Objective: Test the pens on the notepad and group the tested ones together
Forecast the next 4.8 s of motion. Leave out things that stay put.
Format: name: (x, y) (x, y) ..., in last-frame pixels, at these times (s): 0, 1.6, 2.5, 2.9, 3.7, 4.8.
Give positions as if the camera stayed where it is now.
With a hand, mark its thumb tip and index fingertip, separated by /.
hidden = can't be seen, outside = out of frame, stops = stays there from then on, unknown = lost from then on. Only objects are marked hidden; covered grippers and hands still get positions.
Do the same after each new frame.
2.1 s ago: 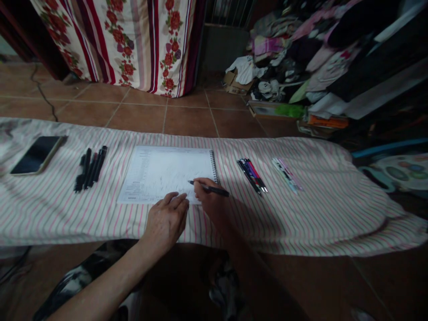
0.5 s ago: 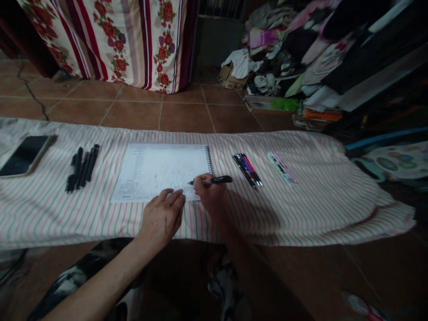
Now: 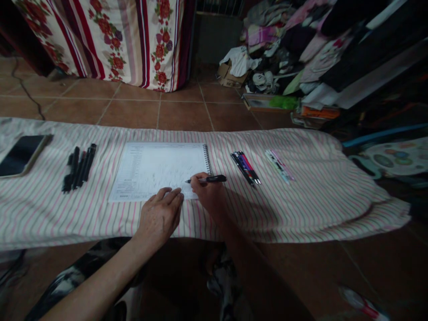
black pen with glossy cap: (207, 180) (208, 180) (228, 180) (228, 180) (224, 181) (291, 169)
left hand: (180, 203)/(184, 196) (181, 203)/(184, 196) (180, 205)/(184, 197) (192, 209)/(201, 197) stops
right hand: (194, 178)/(191, 182) (196, 178)/(194, 183) (213, 179)/(210, 185) (213, 176)/(209, 182) (211, 180)/(207, 184) (273, 169)/(265, 169)

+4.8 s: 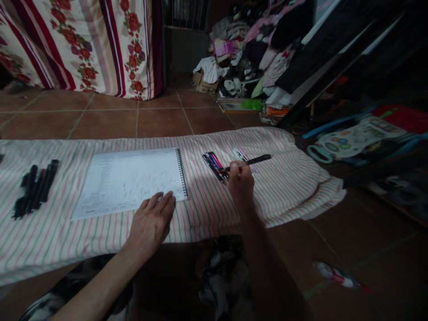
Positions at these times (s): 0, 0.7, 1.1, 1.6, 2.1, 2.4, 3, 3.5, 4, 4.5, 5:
black pen with glossy cap: (249, 162) (235, 158) (228, 158) (222, 163) stops
slim black pen with silver trim: (49, 180) (49, 180) (49, 180) (49, 180) (49, 180) (49, 180) (47, 178) (55, 178) (141, 177) (142, 175) (134, 174)
left hand: (168, 211)/(177, 199) (163, 215)/(175, 200) (162, 215)/(175, 200) (162, 216)/(175, 200) (166, 213)/(174, 201) (135, 192)/(139, 184) (56, 191)/(57, 190) (58, 187)/(58, 189) (119, 191)/(127, 185) (133, 177)/(131, 174) (141, 177)/(141, 173)
right hand: (234, 164)/(230, 165) (236, 168)/(239, 165) (232, 169)/(229, 166) (230, 171)/(226, 165) (202, 165)/(198, 160) (169, 178)/(163, 172) (159, 184)/(152, 179) (160, 180)/(151, 175) (155, 170)/(157, 167) (159, 171)/(161, 172) (151, 180)/(154, 178)

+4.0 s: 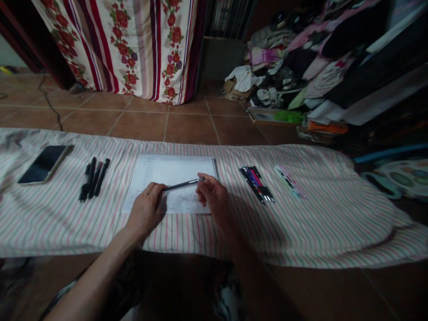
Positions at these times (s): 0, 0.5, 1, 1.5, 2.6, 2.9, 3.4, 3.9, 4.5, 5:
slim black pen with silver trim: (182, 185) (184, 183) (177, 181) (189, 183) (194, 197) stops
left hand: (161, 194)/(167, 189) (178, 184)/(175, 180) (183, 184)/(184, 181) (172, 179)/(171, 181) (191, 203)/(191, 205) (191, 202)/(192, 208) (191, 202)/(190, 214) (190, 205)/(190, 204) (195, 202)/(195, 214) (195, 201)/(196, 211)
right hand: (198, 181)/(197, 177) (202, 183)/(201, 183) (193, 189)/(194, 187) (204, 185)/(202, 182) (199, 186)/(199, 194) (199, 188)/(198, 195) (198, 190)/(195, 195) (196, 187)/(202, 200) (198, 190)/(198, 197) (200, 190)/(198, 195)

